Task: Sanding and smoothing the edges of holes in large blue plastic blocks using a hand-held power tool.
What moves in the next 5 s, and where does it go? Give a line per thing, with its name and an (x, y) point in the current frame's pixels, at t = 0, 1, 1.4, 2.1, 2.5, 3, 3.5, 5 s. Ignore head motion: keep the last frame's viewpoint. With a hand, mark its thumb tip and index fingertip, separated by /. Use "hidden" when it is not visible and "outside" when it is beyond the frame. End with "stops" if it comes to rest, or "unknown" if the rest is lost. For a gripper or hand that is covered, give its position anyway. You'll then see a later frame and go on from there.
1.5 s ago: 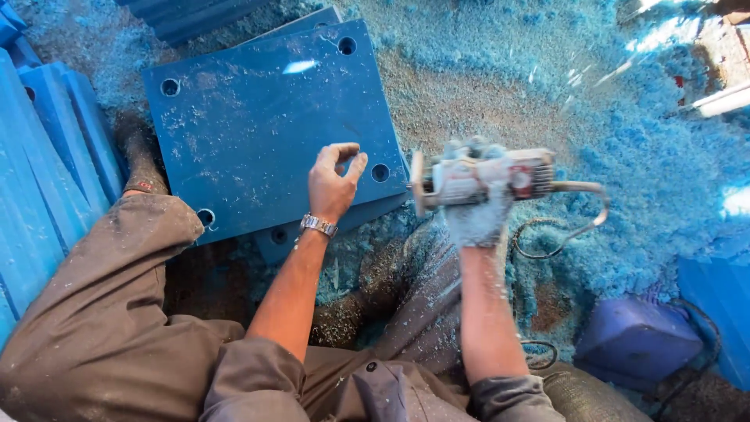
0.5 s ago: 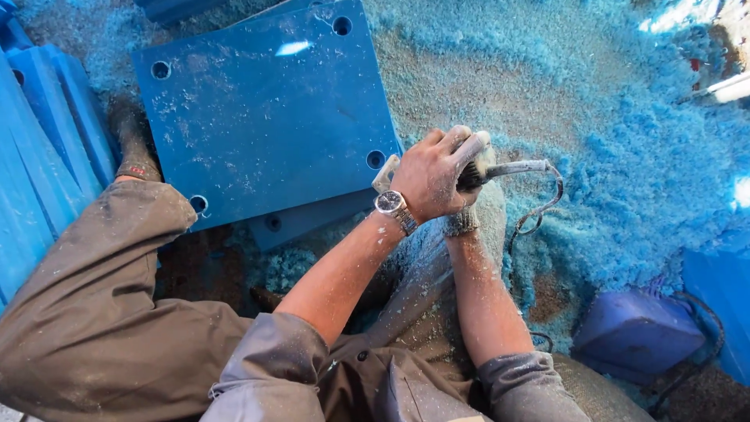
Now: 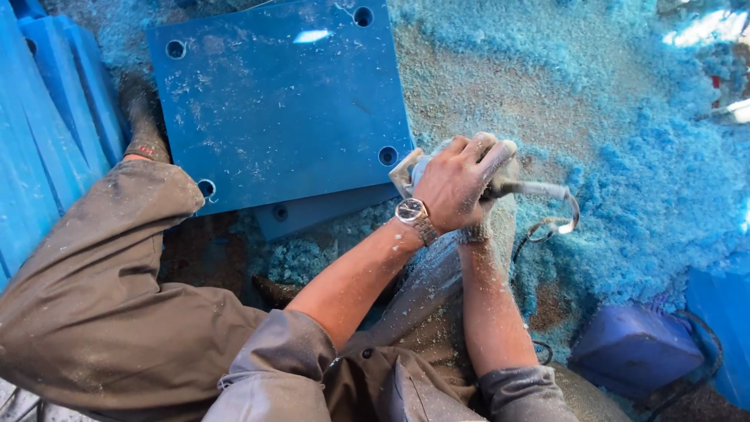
dusty corded hand-held trim router: (457, 179) (481, 180) (499, 179) (473, 191) (456, 192) (452, 199) (456, 202) (461, 195)
left hand: (492, 201)/(510, 148) (395, 181)/(394, 169) (451, 220)/(456, 203) (397, 211)/(387, 204) (411, 217)/(404, 168) (422, 216)/(410, 177) stops
right hand: (474, 257)/(473, 240) (497, 168)/(492, 161) (469, 186)/(500, 165) (494, 186)/(480, 172) (482, 184)/(465, 173) (479, 189)/(459, 177) (479, 197)/(464, 184) (476, 185)/(466, 177)

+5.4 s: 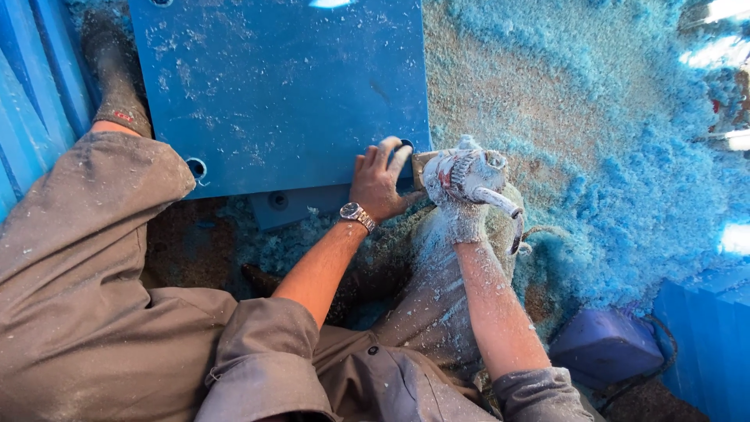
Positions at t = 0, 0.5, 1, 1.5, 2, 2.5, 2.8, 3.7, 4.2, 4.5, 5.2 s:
dusty corded hand-held trim router: (463, 172) (462, 175) (463, 170) (465, 168) (463, 164) (464, 161) (465, 158) (468, 148) (469, 144) (468, 139) (469, 133)
right hand: (485, 175)/(474, 165) (487, 188)/(476, 176) (473, 178)/(465, 163) (454, 171)/(450, 161) (453, 172)/(452, 156) (460, 165)/(455, 148) (456, 160)/(454, 144) (440, 155)/(455, 136) (436, 151)/(453, 130) (430, 151)/(450, 128) (430, 145)/(448, 123)

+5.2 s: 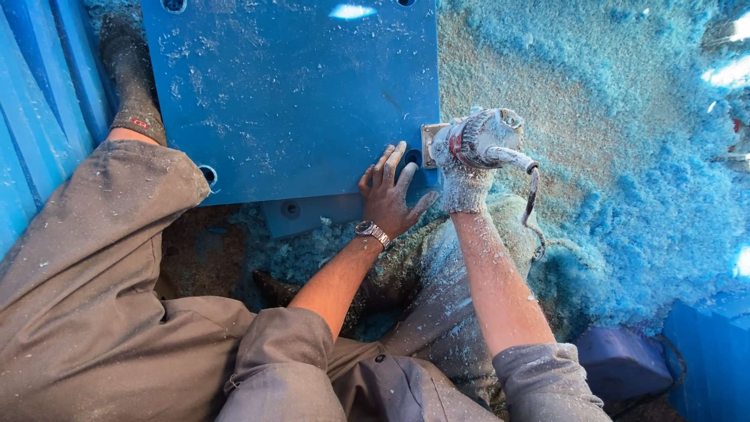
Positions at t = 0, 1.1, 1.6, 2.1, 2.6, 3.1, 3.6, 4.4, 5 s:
dusty corded hand-held trim router: (478, 138) (477, 127) (479, 121) (479, 116) (481, 111) (482, 105) (483, 98) (484, 89) (485, 81)
right hand: (439, 149)/(457, 127) (440, 140)/(456, 120) (441, 133)/(459, 111) (437, 128)/(455, 108) (438, 124)/(458, 102) (441, 120)/(461, 102) (440, 115)/(461, 98) (440, 104)/(457, 85) (438, 97)/(460, 77)

